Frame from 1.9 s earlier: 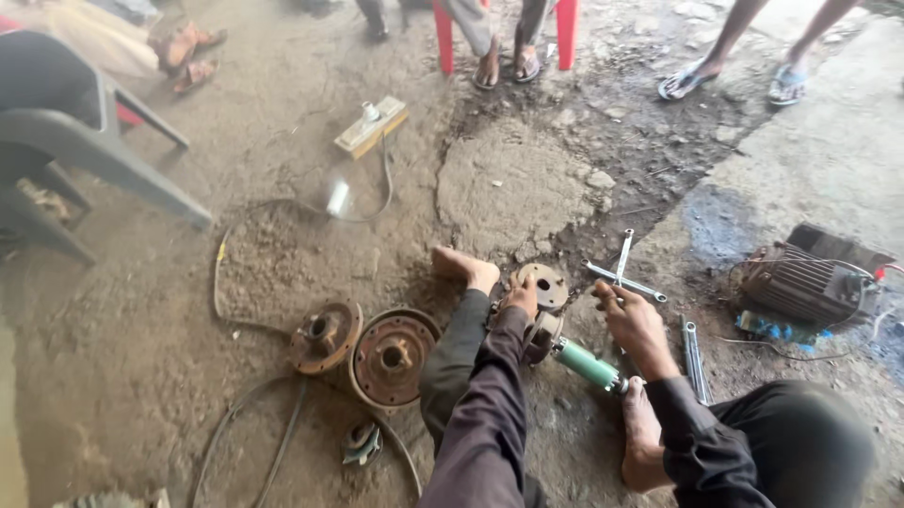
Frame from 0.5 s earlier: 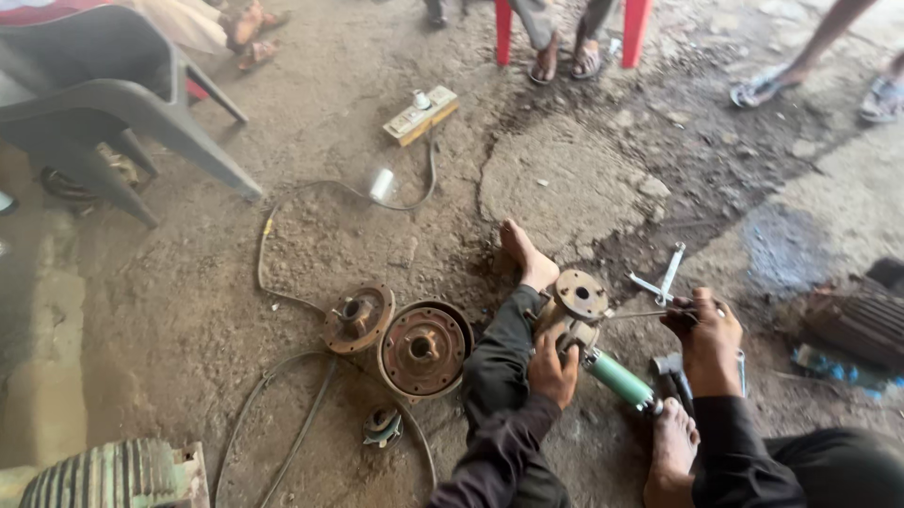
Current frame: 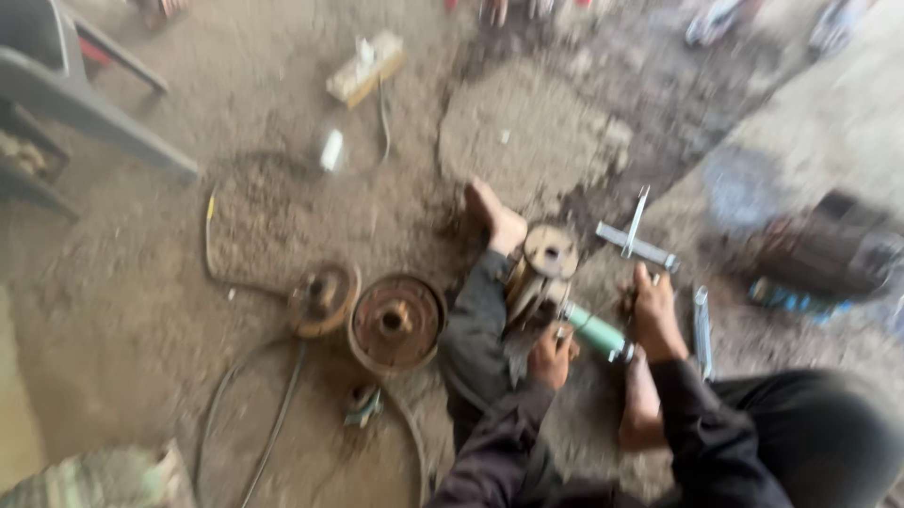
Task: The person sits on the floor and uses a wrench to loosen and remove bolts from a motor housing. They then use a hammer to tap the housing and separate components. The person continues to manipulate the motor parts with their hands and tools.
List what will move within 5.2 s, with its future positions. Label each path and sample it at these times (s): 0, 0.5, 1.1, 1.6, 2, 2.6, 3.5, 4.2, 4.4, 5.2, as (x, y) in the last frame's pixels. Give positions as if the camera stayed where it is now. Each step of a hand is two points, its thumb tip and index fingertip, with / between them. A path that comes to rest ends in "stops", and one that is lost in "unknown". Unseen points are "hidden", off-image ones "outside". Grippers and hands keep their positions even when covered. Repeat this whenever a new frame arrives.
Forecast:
ring wrench: (610, 299) (598, 290) (586, 290) (580, 299) (576, 305) (577, 304) (578, 307) (580, 299) (576, 295) (583, 297)
left hand: (572, 331)/(572, 327) (558, 325)/(531, 295) (558, 310)/(522, 265) (557, 310)/(520, 266) (559, 311)/(521, 267) (561, 307)/(525, 267) (558, 306)/(522, 266) stops
right hand: (638, 264)/(637, 272) (639, 255)/(632, 265) (621, 258)/(617, 268) (593, 293)/(614, 298) (586, 299)/(606, 306) (588, 301)/(605, 305) (592, 304)/(610, 307) (589, 299)/(598, 303) (585, 292)/(599, 296) (625, 291)/(619, 295)

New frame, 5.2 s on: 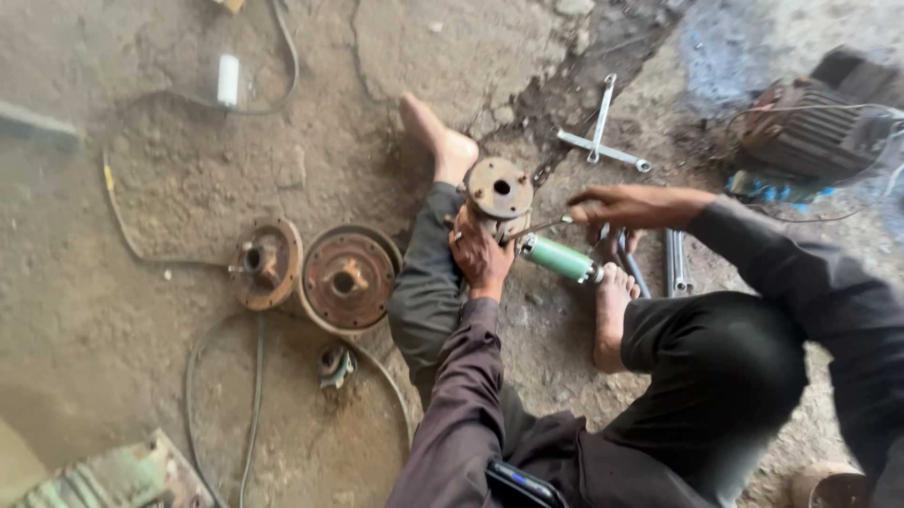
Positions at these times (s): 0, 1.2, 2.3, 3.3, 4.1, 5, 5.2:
ring wrench: (541, 226) (562, 233) (566, 213) (560, 237) (562, 234) (550, 244) (543, 246)
hammer: (629, 262) (620, 244) (667, 199) (638, 271) (707, 209) (530, 376) (578, 273)
left hand: (517, 228)/(467, 199) (575, 251)/(555, 239) (576, 238)/(557, 220) (571, 252)/(548, 229) (572, 255)/(549, 232) (558, 251)/(541, 232) (557, 248)/(534, 224)
right hand: (586, 216)/(580, 216) (612, 264)/(641, 254) (664, 225)/(662, 214) (659, 292)/(651, 276) (696, 251)/(697, 233) (605, 416)/(587, 367) (632, 335)/(625, 283)

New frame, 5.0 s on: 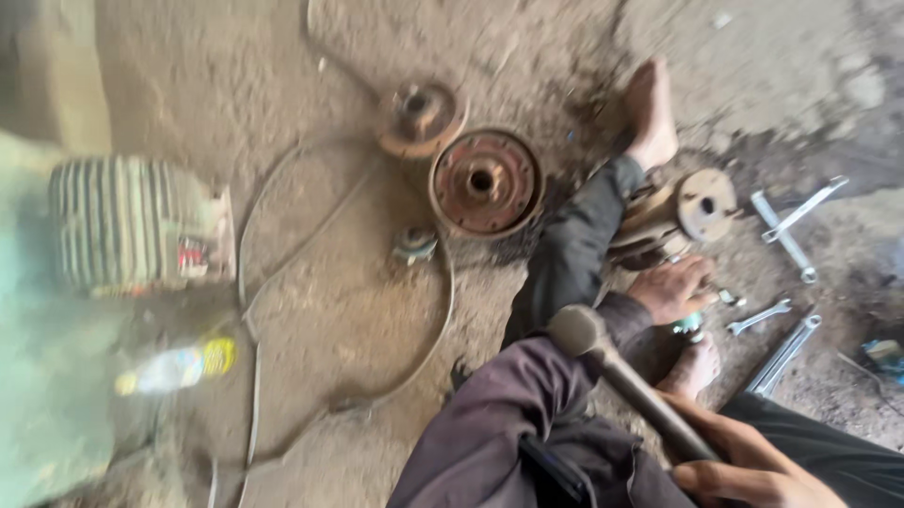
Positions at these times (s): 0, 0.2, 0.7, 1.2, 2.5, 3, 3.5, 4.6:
ring wrench: (710, 286) (702, 283) (683, 275) (664, 268) (631, 274) (630, 269) (630, 267) (639, 298)
hammer: (629, 381) (758, 335) (781, 365) (732, 391) (684, 377) (650, 364) (684, 382) hidden
left hand: (715, 298)/(710, 271) (719, 294)/(714, 260) (684, 299)/(692, 274) (644, 294)/(664, 287) (615, 301)/(603, 286) (636, 267)/(621, 270) (633, 279)/(606, 279) (658, 257)/(650, 244)
right hand: (695, 461)/(685, 410) (760, 414)/(772, 368) (749, 422)/(758, 395) (684, 417)/(692, 385) (605, 414)/(619, 368) (591, 387)/(611, 369) (618, 350)/(629, 350) (630, 306)/(621, 303)

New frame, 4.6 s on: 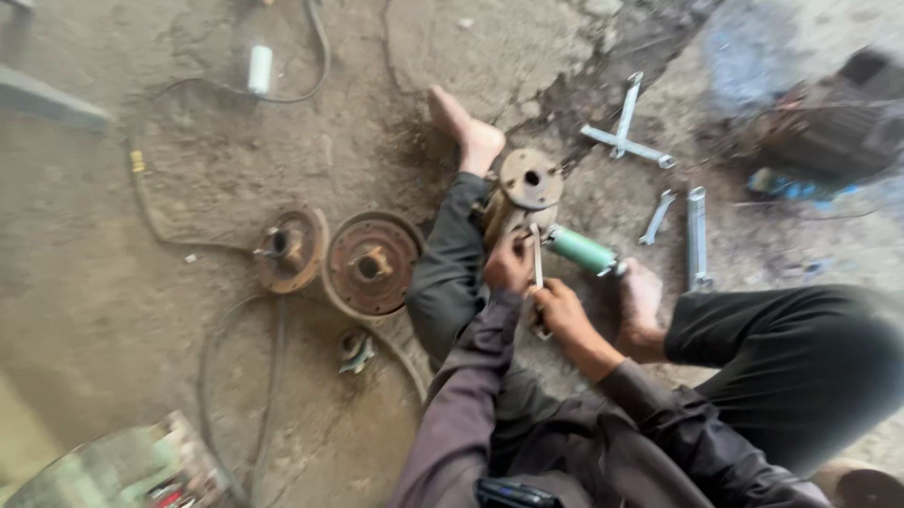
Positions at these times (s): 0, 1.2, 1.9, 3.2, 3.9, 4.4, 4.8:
ring wrench: (538, 275) (585, 275) (649, 144) (553, 228) (516, 280) (524, 274) (530, 269)
left hand: (530, 234)/(519, 227) (532, 235)/(527, 227) (559, 247)/(500, 207) (540, 222)/(498, 188) (536, 226)/(494, 190) (537, 213)/(497, 182) (535, 216)/(496, 187)
right hand: (534, 288)/(529, 288) (605, 276)/(625, 265) (639, 133)/(639, 152) (567, 231)/(579, 243) (493, 299)/(495, 299) (489, 282)/(492, 283) (490, 281)/(493, 285)

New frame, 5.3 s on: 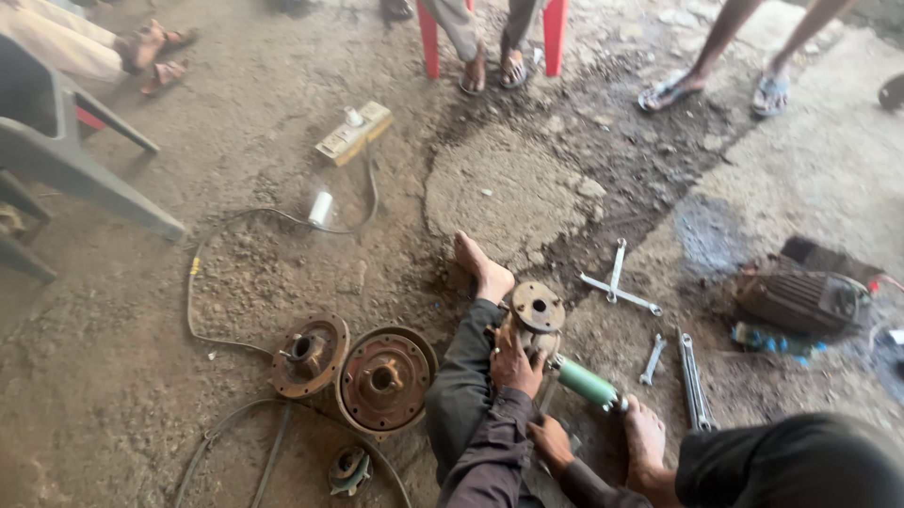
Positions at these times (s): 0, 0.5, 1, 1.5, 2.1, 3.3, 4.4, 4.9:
ring wrench: (547, 392) (464, 332) (494, 358) (837, 153) (625, 309) (772, 225) (623, 177) (656, 250)
left hand: (545, 348)/(509, 315) (540, 345)/(513, 317) (540, 344)/(532, 326) (544, 336)/(528, 315) (559, 363)/(555, 361) (446, 328)/(453, 310) (475, 276)/(468, 254) (543, 273)/(534, 259)
right hand: (523, 410)/(526, 416) (550, 369)/(531, 343) (598, 345)/(560, 325) (806, 217)/(798, 209) (654, 314)/(656, 315) (755, 247)/(730, 255) (617, 214)/(619, 213) (657, 274)/(657, 274)

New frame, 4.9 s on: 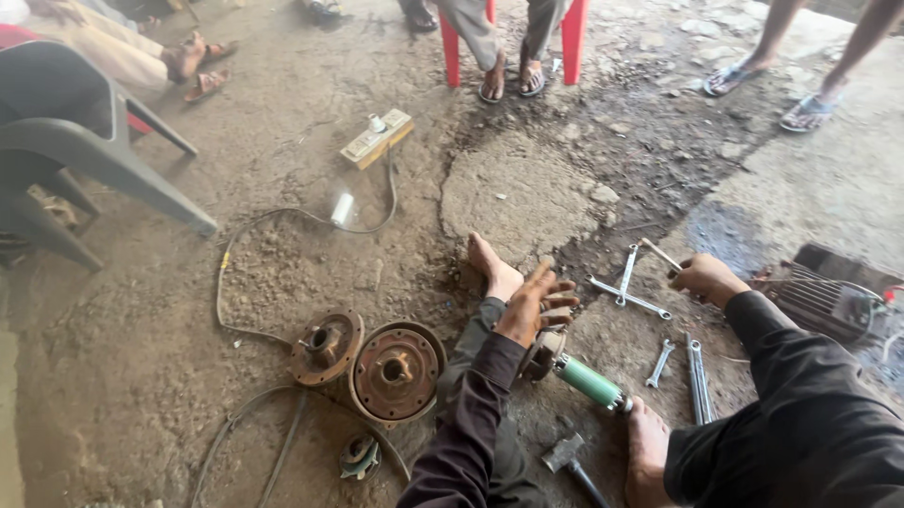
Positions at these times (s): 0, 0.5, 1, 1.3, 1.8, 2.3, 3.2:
ring wrench: (664, 255) (655, 265) (628, 293) (600, 280) (569, 294) (567, 298) (599, 350)
left hand: (548, 274)/(542, 262) (723, 378)/(760, 350) (608, 347)/(605, 320) (581, 331)/(579, 316) (572, 315)/(576, 301) (570, 329)/(559, 310) (545, 378)/(511, 330)
right hand: (664, 279)/(665, 279) (652, 292)/(670, 290) (651, 315)/(654, 306) (606, 314)/(609, 305) (585, 330)/(586, 312) (586, 328)/(585, 326) (621, 350)/(632, 351)

